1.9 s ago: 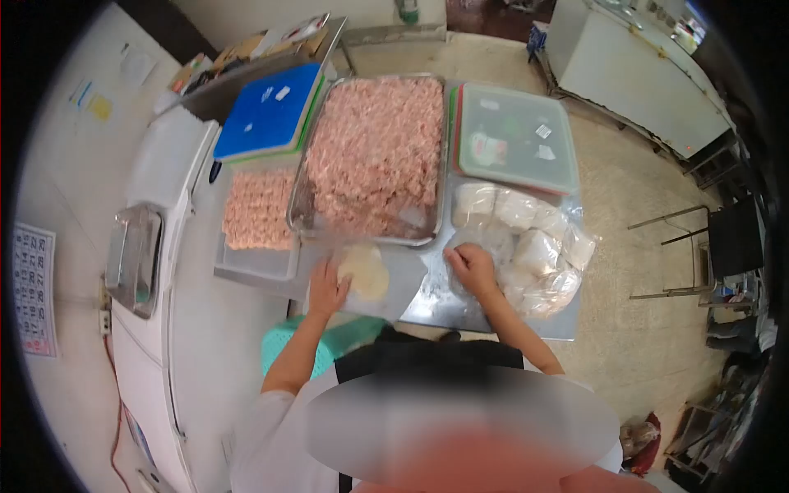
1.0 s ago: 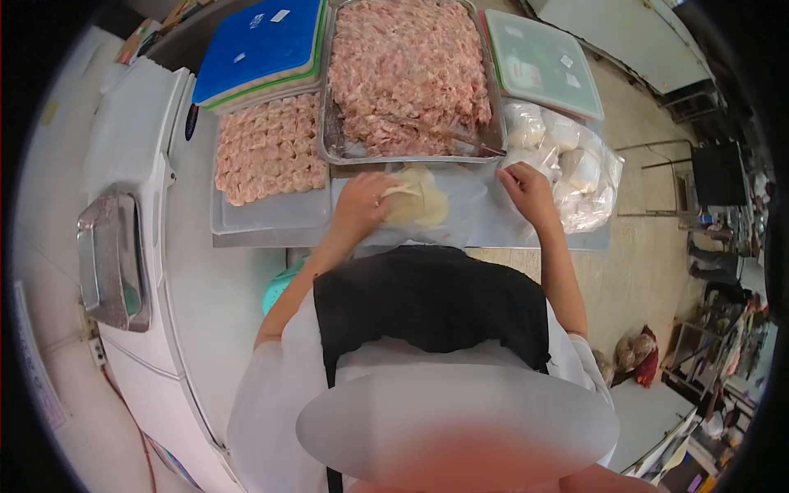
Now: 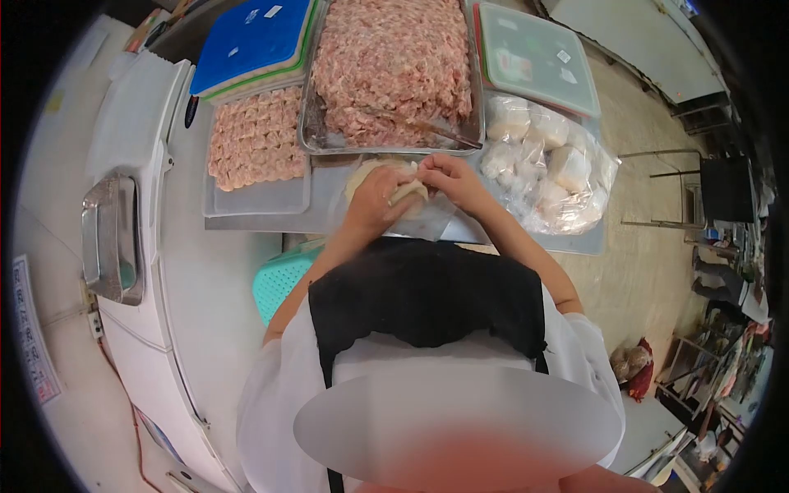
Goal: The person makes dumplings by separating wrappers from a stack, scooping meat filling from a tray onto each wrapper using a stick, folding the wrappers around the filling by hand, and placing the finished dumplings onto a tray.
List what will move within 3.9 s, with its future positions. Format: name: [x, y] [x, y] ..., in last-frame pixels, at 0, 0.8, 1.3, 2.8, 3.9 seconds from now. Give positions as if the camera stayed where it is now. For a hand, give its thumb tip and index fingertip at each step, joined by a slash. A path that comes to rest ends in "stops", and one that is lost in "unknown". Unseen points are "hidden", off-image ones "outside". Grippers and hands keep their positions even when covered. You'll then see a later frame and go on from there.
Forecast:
flat filling stick: [444, 132] [403, 121] [418, 101] [407, 138] [387, 100]
round dumpling wrapper: [406, 187] [385, 177] [375, 174] [316, 149] [337, 97]
left hand: [412, 197]/[411, 176] [378, 183]/[379, 176] [365, 181]/[365, 166] [311, 145]/[318, 135] [297, 81]/[341, 72]
right hand: [420, 175]/[418, 177] [435, 139]/[430, 123] [449, 121]/[448, 112] [431, 137]/[446, 145] [413, 120]/[414, 104]

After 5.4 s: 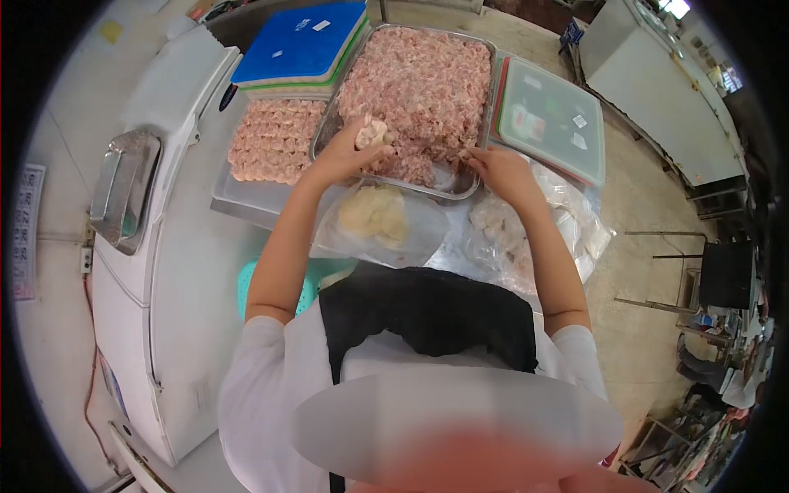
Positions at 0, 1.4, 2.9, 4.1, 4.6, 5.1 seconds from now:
flat filling stick: [438, 145] [398, 124] [400, 157] [435, 177] [432, 173] [401, 171]
round dumpling wrapper: [372, 134] [345, 134] [227, 172] stops
left hand: [385, 150]/[380, 134] [358, 146]/[353, 124] [229, 174]/[226, 153] [377, 220]/[372, 211] [370, 211]/[372, 201] [355, 173]/[357, 160]
right hand: [474, 162]/[476, 156] [431, 154]/[432, 139] [384, 176]/[391, 171] [465, 206]/[462, 192] [465, 196]/[467, 191] [417, 181]/[418, 171]

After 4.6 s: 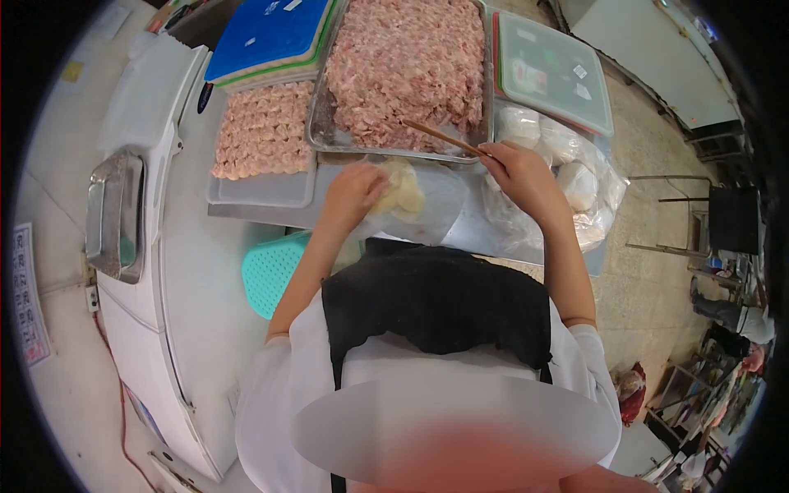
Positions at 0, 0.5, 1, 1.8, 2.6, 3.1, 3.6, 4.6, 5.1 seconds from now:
flat filling stick: [444, 138] [412, 140] [422, 144] [443, 156] stops
left hand: [383, 187]/[384, 176] [363, 150]/[363, 136] [364, 141]/[361, 130] [381, 135]/[383, 120] [378, 146]/[380, 128] [376, 153]/[379, 136] [382, 161]/[384, 147] [372, 160]/[375, 147] [362, 160]/[367, 150]
right hand: [487, 159]/[487, 154] [433, 150]/[433, 138] [444, 150]/[446, 148] [343, 421]/[312, 421] [363, 437]/[338, 426] [378, 403]/[376, 395] [416, 484]/[417, 486] [267, 393]/[260, 384] [221, 371]/[217, 363]

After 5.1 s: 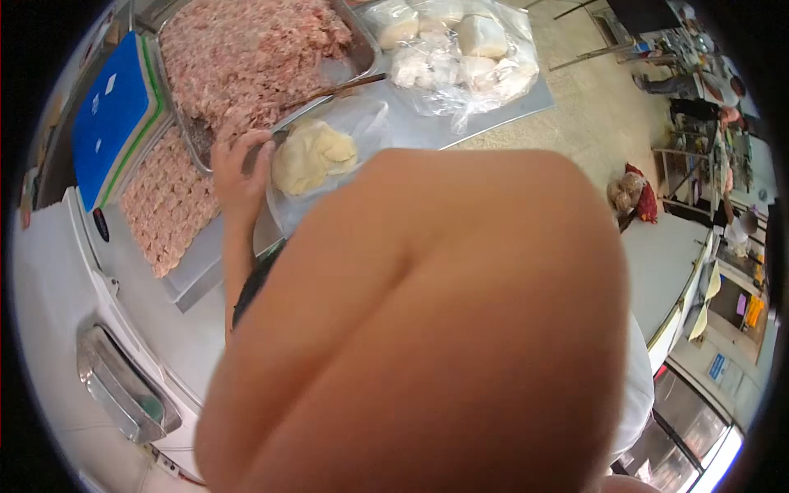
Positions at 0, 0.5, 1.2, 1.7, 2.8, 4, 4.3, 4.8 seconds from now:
left hand: [265, 148]/[263, 135] [252, 146]/[251, 135] [249, 151]/[247, 141] [241, 156]/[242, 147] [239, 168]/[233, 158] [206, 161]/[200, 149] [199, 152]/[194, 141] [191, 184]/[182, 172]
right hand: [302, 488]/[291, 482] [282, 475]/[271, 463] outside/[294, 486] outside outside [505, 336]/[465, 362] [611, 371]/[542, 397] [683, 326]/[626, 360]

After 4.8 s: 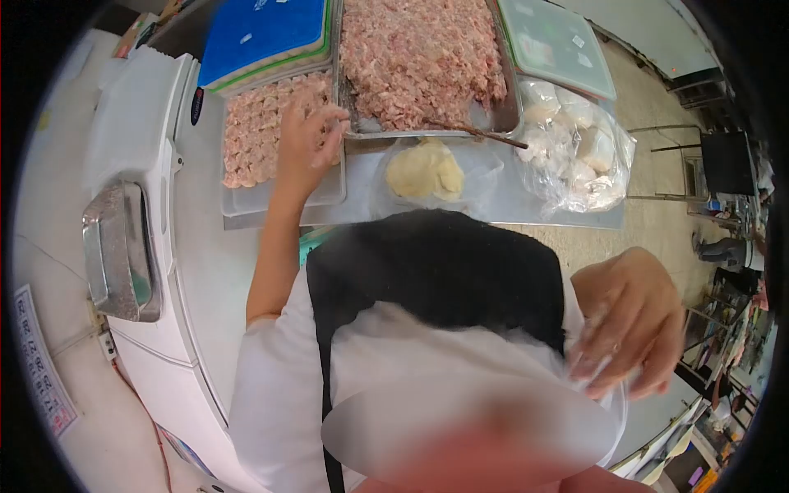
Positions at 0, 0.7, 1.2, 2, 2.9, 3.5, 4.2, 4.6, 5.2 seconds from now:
flat filling stick: [482, 133] [453, 124] [430, 80] [406, 93] [434, 71] [431, 82] [419, 74] [460, 81] [422, 86]
round dumpling wrapper: hidden [431, 165] [420, 151] [339, 140] [390, 93] [391, 79] [380, 78] [397, 68] [393, 85]
left hand: [339, 129]/[339, 115] [426, 180]/[427, 168] [414, 152]/[408, 144] [333, 131]/[337, 121] [366, 72]/[390, 68] [352, 69]/[384, 57] [343, 57]/[375, 48] [415, 74]/[390, 25] [417, 95]/[407, 82]
right hand: [670, 385]/[636, 390] [485, 135]/[483, 132] [480, 80]/[480, 82] [449, 96]/[455, 95] [451, 78]/[451, 77] [483, 97]/[476, 83] [484, 94]/[473, 77] [491, 85]/[485, 89] [475, 100]/[464, 87]

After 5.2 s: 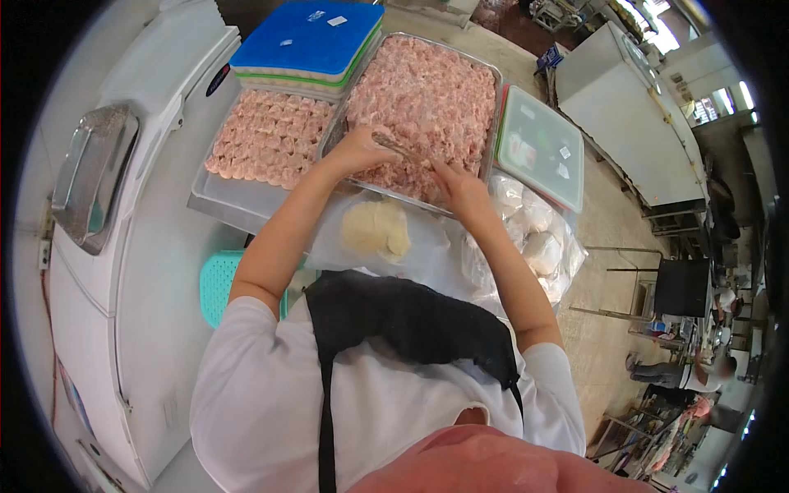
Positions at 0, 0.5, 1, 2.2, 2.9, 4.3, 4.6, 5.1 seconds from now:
flat filling stick: [404, 150] [424, 174] [447, 162] [422, 162] [385, 171] [415, 206] [421, 217] [440, 198]
round dumpling wrapper: [380, 141] [399, 156] [395, 149] [397, 147] [318, 144] [300, 190] [299, 197] [298, 199]
left hand: [396, 157]/[394, 142] [409, 176]/[419, 144] [418, 162]/[407, 136] [403, 167]/[398, 146] [326, 171]/[323, 145] [299, 206]/[300, 170] [285, 207]/[289, 177] [277, 193]/[281, 163]
right hand: [444, 178]/[439, 164] [459, 197]/[453, 187] [483, 177]/[480, 167] [455, 187]/[453, 173] [411, 186]/[410, 184] [411, 245]/[416, 234] [417, 260]/[421, 250] [463, 214]/[475, 218]

